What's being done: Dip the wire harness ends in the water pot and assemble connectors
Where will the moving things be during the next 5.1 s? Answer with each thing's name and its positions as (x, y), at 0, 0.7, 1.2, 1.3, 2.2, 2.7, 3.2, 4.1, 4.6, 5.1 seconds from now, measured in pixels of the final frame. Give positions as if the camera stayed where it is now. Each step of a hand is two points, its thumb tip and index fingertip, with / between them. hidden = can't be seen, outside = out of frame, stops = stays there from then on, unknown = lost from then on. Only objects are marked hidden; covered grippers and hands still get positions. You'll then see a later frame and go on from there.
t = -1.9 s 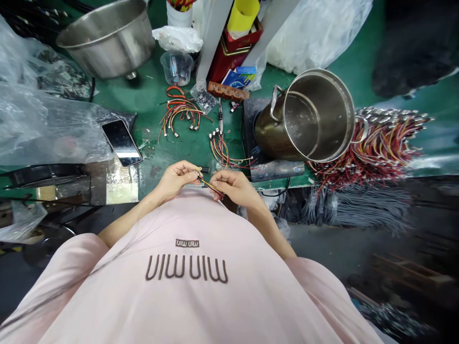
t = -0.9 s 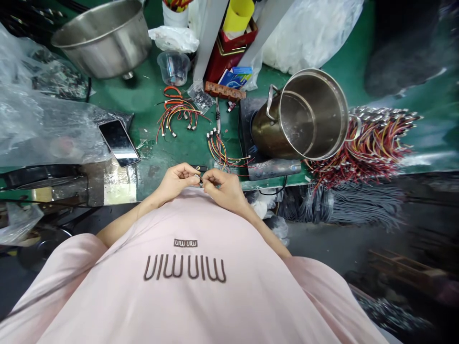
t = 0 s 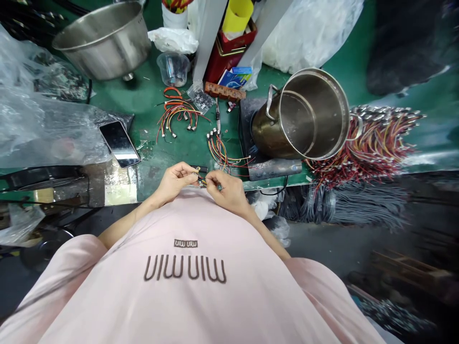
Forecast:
red, yellow and black wire harness: (204, 183) (202, 183) (201, 182) (204, 183) (202, 177) (200, 178) (200, 177) (202, 181) (206, 183) (196, 174)
left hand: (200, 177)/(195, 174) (201, 179)/(196, 176) (201, 179)/(196, 175) (198, 174)/(197, 169) (197, 172)/(194, 173) (200, 174)/(194, 177) (197, 167)/(190, 174) (196, 171)/(199, 169) (196, 174)/(201, 170) (194, 166)/(196, 161)
right hand: (209, 182)/(206, 185) (205, 182)/(205, 186) (204, 182)/(204, 184) (205, 183)/(205, 180) (207, 184)/(208, 186) (204, 181)/(203, 183) (203, 179)/(204, 179) stops

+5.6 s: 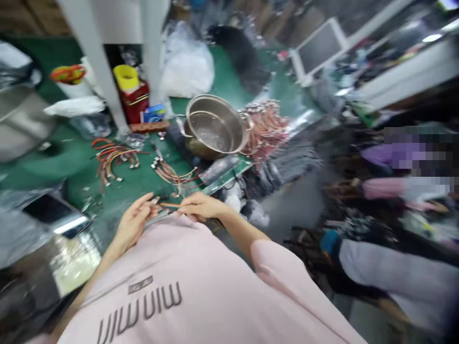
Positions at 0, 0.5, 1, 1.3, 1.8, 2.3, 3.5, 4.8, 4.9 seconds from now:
red, yellow and black wire harness: (169, 205) (173, 187) hidden hidden hidden hidden hidden hidden hidden
red, yellow and black wire harness: hidden hidden hidden hidden (118, 163) (138, 205) (148, 209) (152, 222) (152, 222)
left hand: (148, 207)/(149, 197) (135, 208)/(139, 202) (127, 207)/(130, 202) (127, 204)/(129, 201) (116, 177)/(127, 176) (136, 193)/(140, 191) (137, 206)/(136, 205) (142, 212)/(142, 218) (143, 213)/(142, 219)
right hand: (176, 210)/(175, 216) (167, 171)/(169, 172) unknown

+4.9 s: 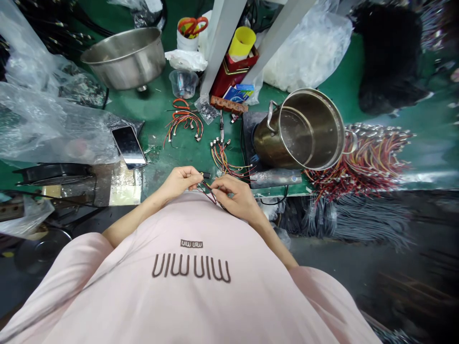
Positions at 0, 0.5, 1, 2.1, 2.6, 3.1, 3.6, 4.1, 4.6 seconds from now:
red, yellow and black wire harness: (207, 190) (206, 190) (206, 191) (209, 190) (206, 191) (204, 188) (204, 186) (206, 180) (205, 176)
left hand: (204, 177)/(198, 183) (207, 180)/(199, 185) (209, 180)/(200, 186) (202, 180)/(202, 179) (201, 176)/(200, 180) (204, 178)/(199, 181) (206, 177)/(199, 182) (202, 170)/(196, 176) (201, 164)/(193, 172)
right hand: (214, 189)/(210, 191) (213, 190)/(211, 192) (213, 187)/(212, 192) (215, 190)/(215, 189) (212, 191)/(210, 193) (210, 184)/(208, 188) (209, 182)/(207, 185) (213, 182)/(210, 185) (209, 176)/(209, 178)

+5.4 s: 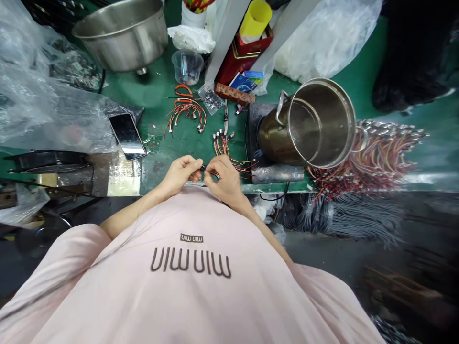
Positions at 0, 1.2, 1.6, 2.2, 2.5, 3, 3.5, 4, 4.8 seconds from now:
red, yellow and black wire harness: (204, 170) (226, 163) (225, 162) (225, 162) (225, 162) hidden hidden hidden hidden
red, yellow and black wire harness: hidden hidden hidden (200, 117) (203, 141) (213, 180) (211, 185) stops
left hand: (206, 159)/(196, 168) (189, 152)/(192, 155) (187, 156)/(188, 158) (186, 152)/(187, 155) (191, 148)/(192, 147) (204, 173)/(207, 171) (203, 183)/(209, 173) (207, 187)/(213, 177) (207, 180)/(208, 179)
right hand: (208, 173)/(207, 176) (231, 150)/(231, 149) (211, 134)/(212, 133) (201, 119)/(201, 117) (201, 135)/(204, 133) (230, 180)/(226, 180) (216, 191)/(217, 193) (212, 188)/(213, 192) (212, 187)/(213, 187)

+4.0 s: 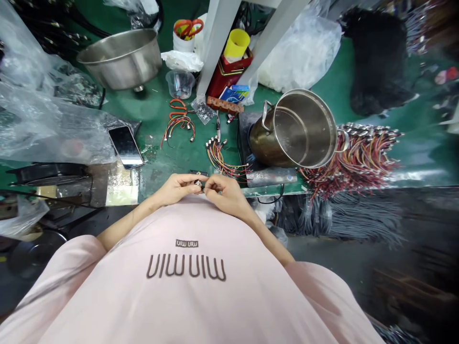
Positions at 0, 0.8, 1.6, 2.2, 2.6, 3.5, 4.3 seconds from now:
left hand: (202, 189)/(207, 181) (202, 183)/(203, 182) (202, 184)/(200, 187) (198, 179)/(202, 177) (196, 176)/(200, 177) (196, 174)/(198, 177) (194, 172)/(196, 177)
right hand: (207, 190)/(208, 194) (207, 190)/(208, 189) (206, 190)/(207, 191) (206, 186)/(207, 187) (215, 192)/(217, 190) (216, 184)/(217, 185) (218, 193)/(220, 193)

